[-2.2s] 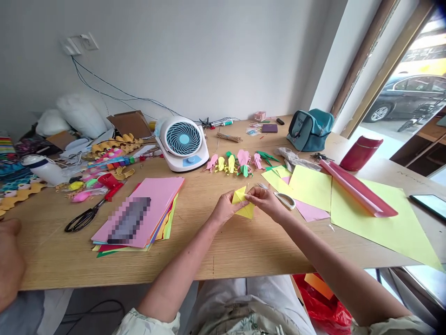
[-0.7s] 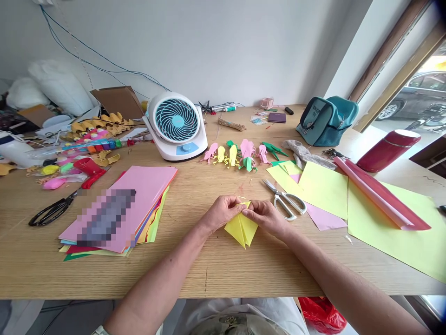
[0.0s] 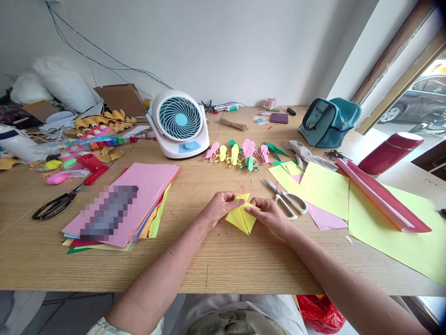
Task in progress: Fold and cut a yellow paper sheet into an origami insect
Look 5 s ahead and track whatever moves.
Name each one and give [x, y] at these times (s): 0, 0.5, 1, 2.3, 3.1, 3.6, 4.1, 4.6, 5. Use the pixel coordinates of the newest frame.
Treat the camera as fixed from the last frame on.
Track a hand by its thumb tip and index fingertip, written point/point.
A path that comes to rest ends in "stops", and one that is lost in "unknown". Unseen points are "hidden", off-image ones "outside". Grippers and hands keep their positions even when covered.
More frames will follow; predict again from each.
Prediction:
folded yellow origami paper: [242, 216] [242, 213] [238, 205] [236, 203] [241, 194] [240, 197] [241, 212] [242, 214] [239, 204]
left hand: [248, 202]/[242, 205] [249, 199]/[240, 205] [242, 191]/[231, 199] [239, 188]/[227, 197] [247, 203]/[242, 199] [236, 188]/[232, 196] [245, 197]/[236, 202] [246, 197]/[238, 205] [240, 189]/[232, 198]
right hand: [245, 206]/[254, 214] [244, 210]/[249, 220] [241, 220]/[252, 225] [242, 222]/[244, 228] [242, 212]/[245, 220] [241, 216]/[247, 223] [243, 212]/[243, 214] [245, 210]/[246, 218] [242, 218]/[250, 223]

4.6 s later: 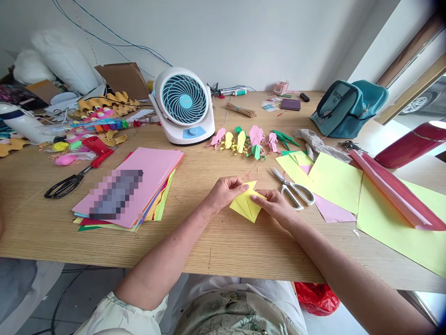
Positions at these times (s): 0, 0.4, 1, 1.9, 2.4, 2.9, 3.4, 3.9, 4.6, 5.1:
folded yellow origami paper: [247, 203] [244, 193] [241, 192] [242, 196] [240, 191] [251, 190] [254, 182] [253, 182] [253, 196] [254, 195]
left hand: [251, 186]/[242, 194] [245, 178]/[236, 187] [243, 177]/[232, 185] [245, 179]/[234, 187] [244, 177]/[232, 185] [256, 194]/[252, 189] [256, 193]/[253, 189] [249, 188]/[246, 189] stops
right hand: [250, 199]/[250, 207] [246, 207]/[254, 213] [247, 209]/[250, 211] [247, 206]/[250, 206] [246, 209]/[248, 205] [255, 191]/[257, 196] [257, 189]/[259, 194] [283, 171]/[281, 185] [257, 190]/[260, 194] [259, 188]/[263, 192]

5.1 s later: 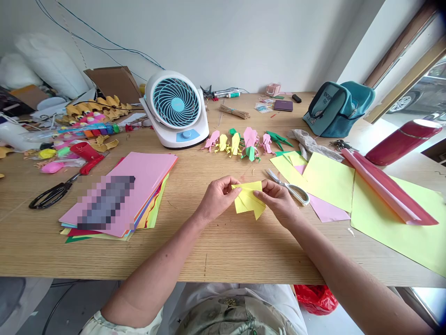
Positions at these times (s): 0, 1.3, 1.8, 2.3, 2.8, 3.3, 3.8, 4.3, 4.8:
folded yellow origami paper: [249, 198] [249, 198] [251, 202] [252, 207] [253, 203] [253, 204] [255, 207] [256, 203] [257, 206]
left hand: [242, 190]/[241, 191] [239, 186]/[241, 186] [238, 184]/[241, 194] [254, 198]/[255, 206] [251, 194]/[252, 196] [251, 197]/[251, 203] [253, 197]/[252, 202] [251, 190]/[251, 203] [253, 197]/[250, 212]
right hand: [253, 191]/[258, 194] [258, 189]/[256, 187] [261, 188]/[256, 193] [257, 193]/[251, 189] [260, 188]/[258, 192] [254, 195]/[253, 195] [257, 191]/[260, 198] [261, 186]/[261, 192] [257, 190]/[261, 195]

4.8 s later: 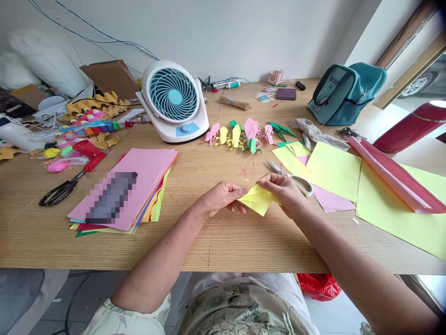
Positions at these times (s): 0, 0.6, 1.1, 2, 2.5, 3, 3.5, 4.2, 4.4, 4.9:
folded yellow origami paper: [258, 198] [259, 199] [262, 194] [260, 189] [259, 189] [256, 188] [257, 190] [259, 193] stops
left hand: [254, 189]/[252, 204] [255, 191]/[248, 205] [254, 191]/[253, 198] [246, 184]/[252, 176] [246, 183]/[251, 177] [240, 181]/[247, 176] [246, 179]/[243, 186] [247, 185]/[241, 194] [248, 187]/[241, 197] [248, 189]/[237, 195]
right hand: [258, 182]/[262, 187] [257, 183]/[263, 188] [261, 177]/[266, 183] [265, 172]/[268, 180] [265, 173]/[268, 181] [261, 175]/[265, 183] [262, 175]/[266, 182] [261, 177]/[266, 183] stops

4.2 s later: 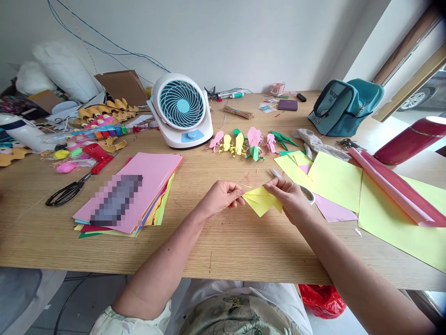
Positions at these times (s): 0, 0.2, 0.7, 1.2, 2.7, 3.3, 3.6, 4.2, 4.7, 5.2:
folded yellow origami paper: [262, 200] [262, 201] [262, 201] [261, 204] [260, 202] [258, 204] [257, 198] [253, 209] [252, 212] [252, 214]
left hand: [251, 192]/[244, 200] [251, 194]/[244, 203] [251, 196]/[240, 202] [253, 198]/[245, 206] [251, 199]/[247, 205] [256, 203]/[250, 209] [256, 197]/[252, 201] [251, 192]/[243, 202] [252, 194]/[244, 204] [254, 195]/[246, 204]
right hand: [264, 184]/[268, 190] [263, 185]/[268, 191] [263, 185]/[268, 192] [261, 188]/[266, 194] [263, 187]/[268, 193] [260, 188]/[258, 196] [258, 191]/[261, 195] [251, 200]/[255, 205] [249, 204]/[253, 206] [248, 207]/[253, 208]

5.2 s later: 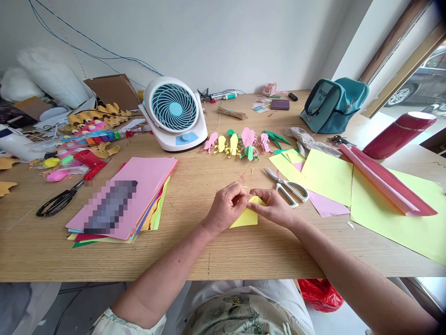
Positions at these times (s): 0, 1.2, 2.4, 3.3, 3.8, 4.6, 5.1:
folded yellow origami paper: [248, 213] [256, 204] [251, 218] [253, 216] [253, 217] [253, 215] [250, 219]
left hand: [249, 194]/[242, 204] [252, 217]/[240, 217] [239, 239]/[252, 232] [237, 242]/[254, 233] [236, 240]/[254, 236] [237, 245]/[255, 238] [244, 253]/[256, 240]
right hand: [244, 207]/[249, 208] [255, 199]/[261, 202] [259, 226]/[248, 226] [260, 233]/[256, 231] [263, 232]/[256, 232] [260, 232]/[247, 223] [254, 227]/[240, 215]

